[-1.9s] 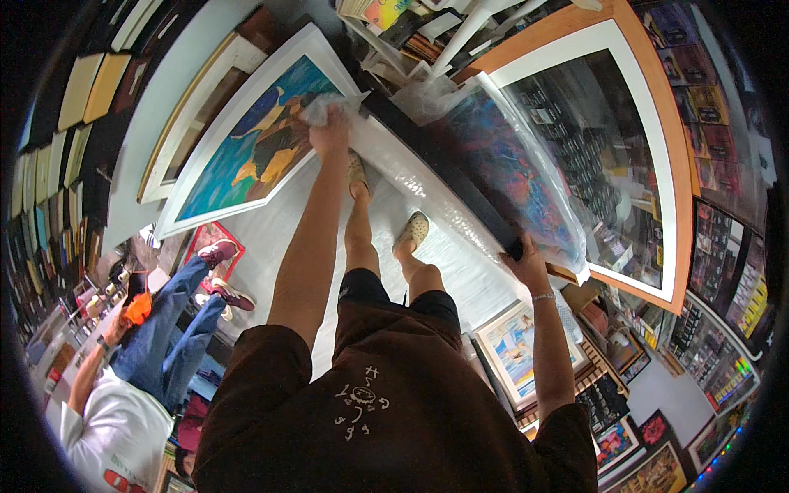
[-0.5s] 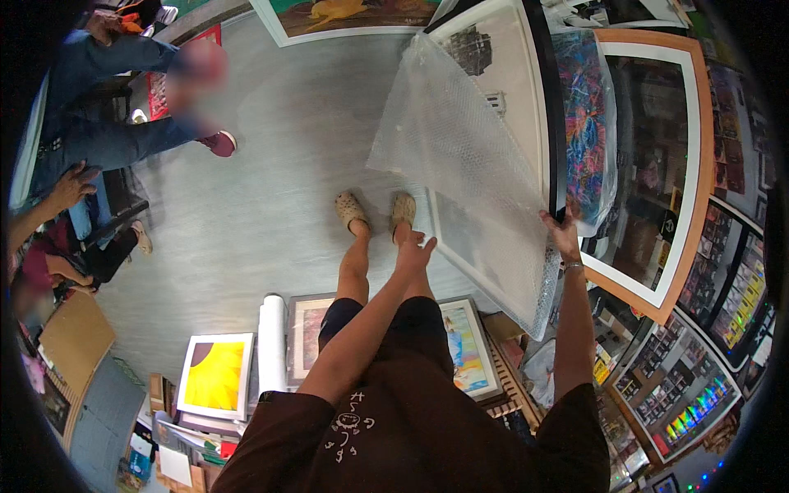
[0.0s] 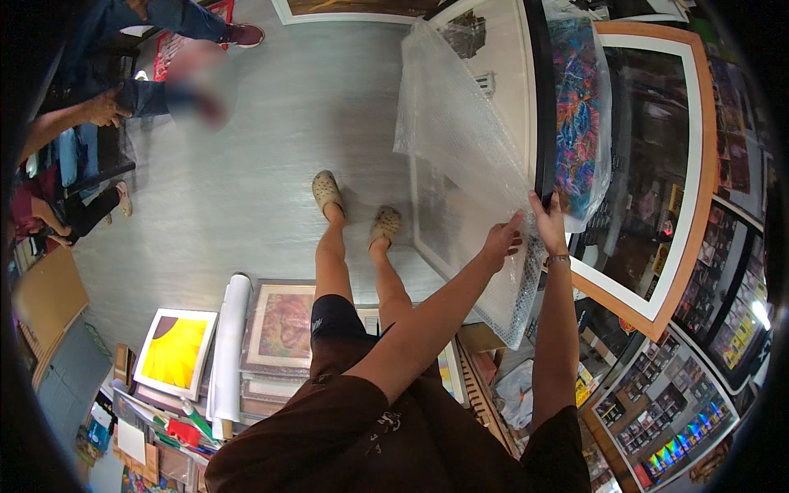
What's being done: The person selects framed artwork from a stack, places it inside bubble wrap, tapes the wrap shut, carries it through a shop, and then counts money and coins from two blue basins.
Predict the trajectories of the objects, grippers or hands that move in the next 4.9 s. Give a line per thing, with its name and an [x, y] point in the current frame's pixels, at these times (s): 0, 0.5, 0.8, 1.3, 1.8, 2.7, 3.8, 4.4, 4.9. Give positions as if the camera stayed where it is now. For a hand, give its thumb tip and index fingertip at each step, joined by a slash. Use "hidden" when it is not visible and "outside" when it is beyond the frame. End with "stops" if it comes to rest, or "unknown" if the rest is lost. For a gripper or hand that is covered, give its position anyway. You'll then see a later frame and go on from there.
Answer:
black-framed picture with wooden backing: [478, 160] [486, 162] [486, 163] [482, 154] [483, 143] [485, 146] [485, 146] [485, 146] [486, 131]
left hand: [518, 211]/[517, 227] [481, 229]/[478, 234] [463, 236]/[461, 241] [282, 287]/[283, 288] [319, 340]/[322, 340] [240, 227]/[241, 227] [209, 229]/[211, 229] [242, 225]/[241, 225] [235, 207]/[237, 209]
right hand: [534, 193]/[549, 185] [549, 193]/[562, 189] [549, 194]/[569, 190] [548, 192]/[573, 183] [540, 199]/[565, 191] [370, 305]/[369, 307] [345, 294]/[352, 293] [361, 268]/[364, 269] [522, 221]/[539, 219]

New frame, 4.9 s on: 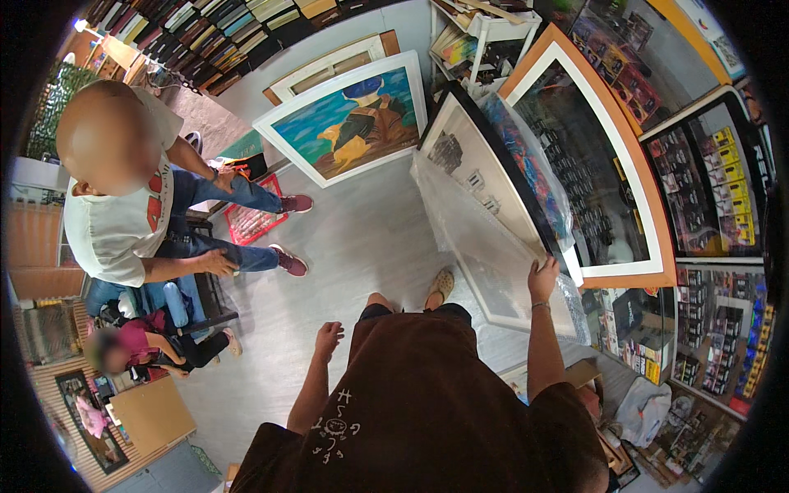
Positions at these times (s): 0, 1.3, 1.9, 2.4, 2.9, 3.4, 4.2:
black-framed picture with wooden backing: [491, 212] [496, 219] [496, 219] [496, 219] [496, 219] [496, 219] [480, 199]
clear bubble wrap sheet: [483, 246] [483, 246] [483, 246] [493, 255] [497, 244] [481, 231] [464, 205]
left hand: [340, 322]/[341, 324] [305, 281]/[307, 284] [314, 303]/[316, 307] [320, 286]/[318, 288] [445, 269]/[450, 284] [422, 214]/[429, 216] [391, 96]/[394, 105]
right hand: [534, 262]/[547, 254] [431, 337]/[431, 341] [485, 317]/[495, 322] [536, 292]/[537, 293] [508, 264]/[501, 263] [520, 245]/[513, 256] [527, 224]/[547, 219]

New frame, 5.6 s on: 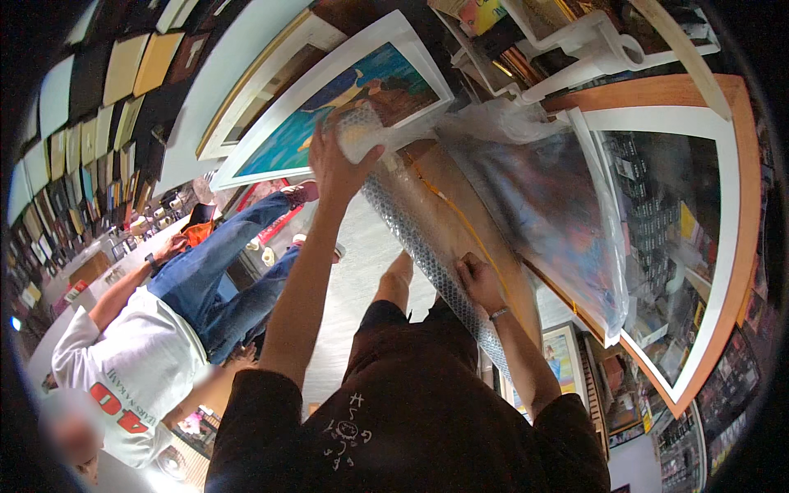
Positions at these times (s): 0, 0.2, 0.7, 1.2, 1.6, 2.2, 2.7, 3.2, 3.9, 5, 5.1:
black-framed picture with wooden backing: [446, 234] [447, 243] [436, 253] [436, 253] [446, 245] [442, 245] [436, 245] [432, 251] [442, 245] [450, 253] [452, 258]
clear bubble wrap sheet: [425, 240] [423, 258] [423, 268] [418, 261] [422, 273] [412, 265] [418, 263] [415, 260] [425, 267] stops
left hand: [376, 148]/[348, 127] [366, 174]/[354, 163] [361, 157]/[348, 143] [344, 150]/[349, 147] [326, 152]/[362, 177] [342, 152]/[375, 192] [368, 168]/[370, 153] [339, 136]/[319, 134] [361, 168]/[327, 162] [369, 177]/[363, 158] [371, 182]/[372, 166]
right hand: [459, 265]/[463, 270] [451, 268]/[455, 273] [401, 164]/[407, 159] [380, 183]/[384, 183] [366, 212]/[363, 202] [344, 223]/[337, 206] [375, 191]/[372, 182] [375, 173]/[376, 171] [357, 143]/[358, 140] [381, 157]/[381, 151] [393, 171]/[393, 166]

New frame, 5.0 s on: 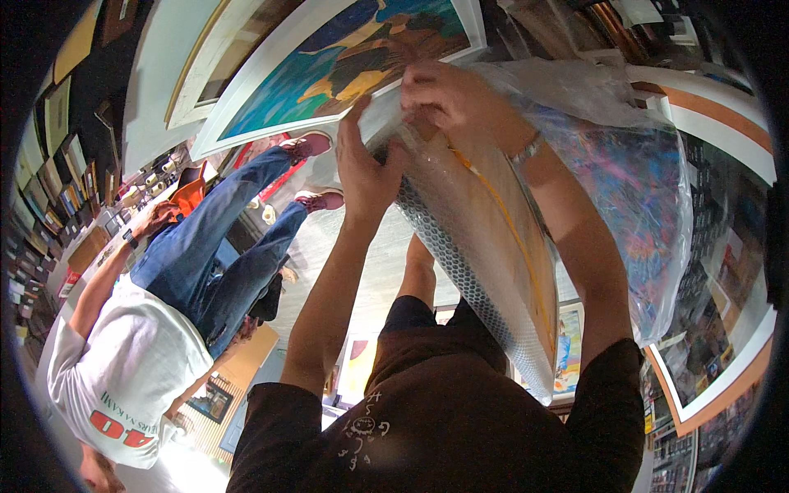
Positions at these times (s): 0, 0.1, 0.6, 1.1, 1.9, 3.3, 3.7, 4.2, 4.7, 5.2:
black-framed picture with wooden backing: [483, 234] [485, 240] [482, 221] [489, 229] [504, 228] [401, 351] [392, 350] [346, 347] [311, 333] [302, 346]
clear bubble wrap sheet: [466, 253] [468, 259] [465, 251] [469, 254] [501, 229] [401, 351] [391, 351] [346, 347] [311, 333] [302, 346]
left hand: [395, 142]/[386, 116] [397, 150]/[399, 127] [401, 222]/[415, 158] [400, 203]/[425, 155] [442, 147]/[461, 123] [330, 348]/[302, 336] [325, 363]/[303, 352] [274, 325]/[278, 319] [243, 322]/[252, 317] [232, 332]/[245, 327]
right hand: [413, 116]/[413, 107] [429, 136]/[430, 130] [522, 194]/[521, 190] [540, 260]/[540, 269] [548, 281]/[542, 272] [494, 383]/[499, 373] [488, 366]/[495, 357] [428, 378]/[443, 367] [398, 356]/[408, 344] [374, 365]/[392, 351]

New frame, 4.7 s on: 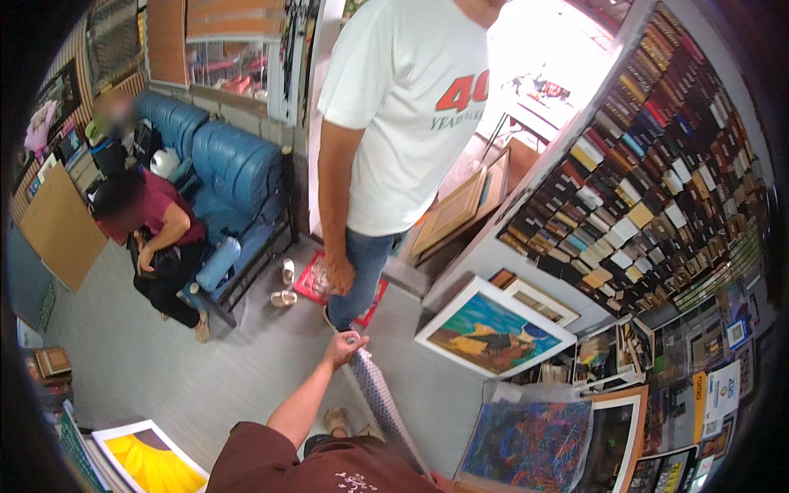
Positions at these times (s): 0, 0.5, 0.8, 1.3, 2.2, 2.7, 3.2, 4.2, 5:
black-framed picture with wooden backing: [385, 413] [388, 412] [392, 415] [396, 409] [367, 344] [362, 262] [385, 177] [438, 103] [453, 82]
clear bubble wrap sheet: [385, 413] [388, 412] [392, 415] [396, 409] [365, 344] [360, 261] [385, 177] [438, 103] [453, 82]
left hand: [366, 340]/[362, 348] [363, 330]/[357, 343] [358, 333]/[356, 347] [364, 329]/[366, 341] [340, 259]/[341, 269] [336, 194]/[340, 207] [374, 137]/[377, 148] [443, 88]/[442, 94] [456, 74]/[455, 76]
right hand: [419, 481]/[424, 478] [423, 470]/[430, 470] [430, 471]/[438, 472] [433, 474]/[440, 470] [406, 419]/[413, 423] [395, 331]/[403, 343] [411, 221]/[407, 232] [437, 116]/[436, 122] [454, 85]/[453, 94]

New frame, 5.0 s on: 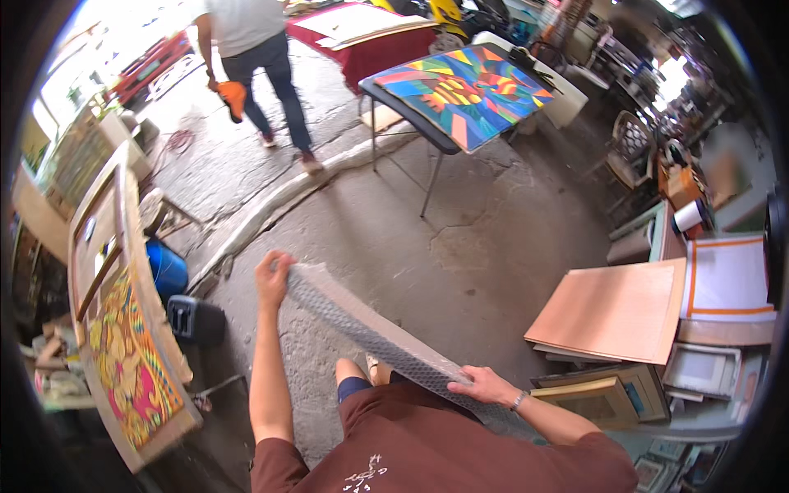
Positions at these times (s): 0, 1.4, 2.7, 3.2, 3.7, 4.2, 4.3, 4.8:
black-framed picture with wooden backing: [388, 345] [572, 145] [568, 128] [567, 134] [565, 132] [561, 132] [559, 134] [546, 143]
clear bubble wrap sheet: [388, 349] [570, 173] [573, 152] [573, 169] [573, 168] [568, 162] [567, 164] [556, 152]
strip of clear tape: hidden hidden [534, 61] [534, 61] [532, 64] [557, 123] [545, 144] [541, 163]
left hand: [292, 257]/[294, 263] [524, 203]/[507, 184] [549, 183]/[539, 170] [554, 191]/[543, 179] [555, 187]/[543, 175] [536, 179]/[528, 180] [530, 181]/[526, 184] [523, 185]/[524, 187]
right hand: [456, 389]/[465, 382] [583, 169]/[582, 172] [572, 148]/[570, 153] [536, 58]/[534, 63] [537, 68]/[536, 69] [560, 124]/[552, 122] [554, 145]/[542, 145] [550, 166]/[536, 160]

